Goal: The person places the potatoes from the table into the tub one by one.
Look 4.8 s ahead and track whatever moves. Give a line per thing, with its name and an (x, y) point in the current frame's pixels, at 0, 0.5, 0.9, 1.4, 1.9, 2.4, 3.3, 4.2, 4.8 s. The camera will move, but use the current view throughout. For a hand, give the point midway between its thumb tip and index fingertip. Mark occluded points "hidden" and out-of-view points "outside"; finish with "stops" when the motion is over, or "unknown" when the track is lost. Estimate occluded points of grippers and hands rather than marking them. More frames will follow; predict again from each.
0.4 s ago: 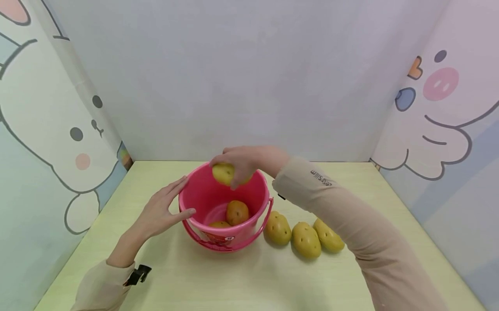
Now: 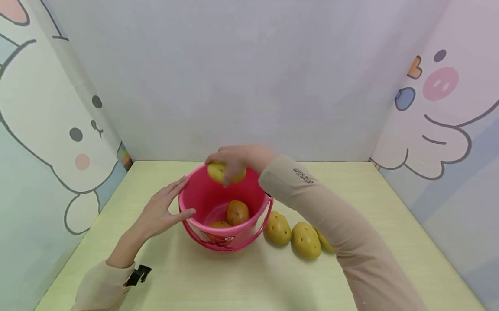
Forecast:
yellow potato: (225, 173) (222, 175) (219, 178) (215, 213) stops
right hand: (214, 178) (210, 181) (208, 183) (212, 180) (221, 172) (238, 162) (267, 168) (277, 193) (279, 212)

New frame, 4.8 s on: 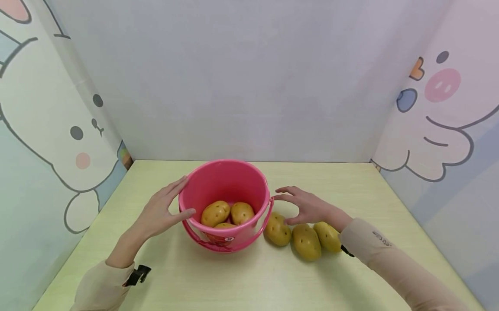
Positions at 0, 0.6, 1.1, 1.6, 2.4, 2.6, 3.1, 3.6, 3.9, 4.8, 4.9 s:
yellow potato: (278, 229) (278, 229) (277, 231) (277, 231) (279, 227) (282, 222) (290, 213) (300, 207) (304, 203) (305, 189) (304, 187)
right hand: (279, 213) (275, 232) (271, 238) (271, 240) (273, 233) (276, 228) (284, 221) (294, 215) (298, 211) (299, 197) (298, 195)

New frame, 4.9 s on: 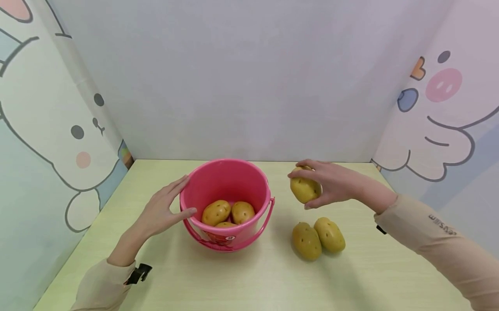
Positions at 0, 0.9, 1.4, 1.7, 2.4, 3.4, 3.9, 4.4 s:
yellow potato: (305, 187) (295, 167) (281, 160) (265, 157) (243, 160) (226, 174) (223, 180) (227, 192)
right hand: (299, 194) (288, 174) (273, 166) (256, 163) (235, 166) (218, 181) (215, 186) (217, 190)

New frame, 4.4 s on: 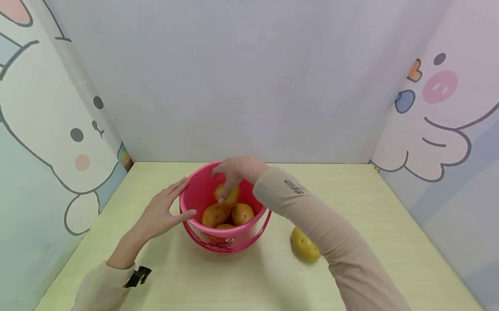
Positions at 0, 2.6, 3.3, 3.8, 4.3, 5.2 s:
right hand: (217, 192) (279, 188) (290, 214) (294, 236) (297, 252) (300, 258)

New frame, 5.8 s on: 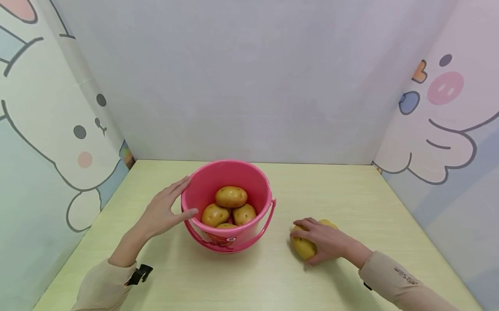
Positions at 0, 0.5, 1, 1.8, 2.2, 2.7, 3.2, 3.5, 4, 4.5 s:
yellow potato: (304, 244) (305, 231) (306, 221) (309, 209) (309, 202) (305, 191) (297, 181) (290, 175) (278, 169) (262, 165)
right hand: (299, 254) (299, 239) (300, 228) (302, 217) (300, 209) (297, 198) (289, 187) (282, 182) (269, 176) (252, 172)

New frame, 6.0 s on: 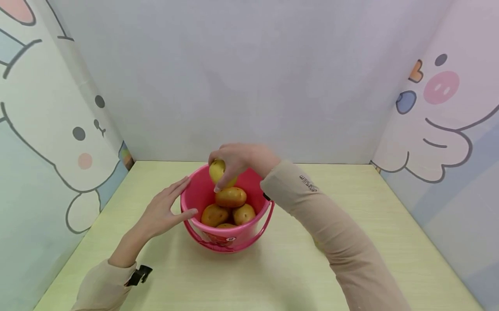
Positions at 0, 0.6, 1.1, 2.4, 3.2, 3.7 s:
yellow potato: (221, 174) (226, 197) (210, 213) stops
right hand: (213, 180) (214, 184) (218, 178) (256, 178) (289, 185) (301, 198)

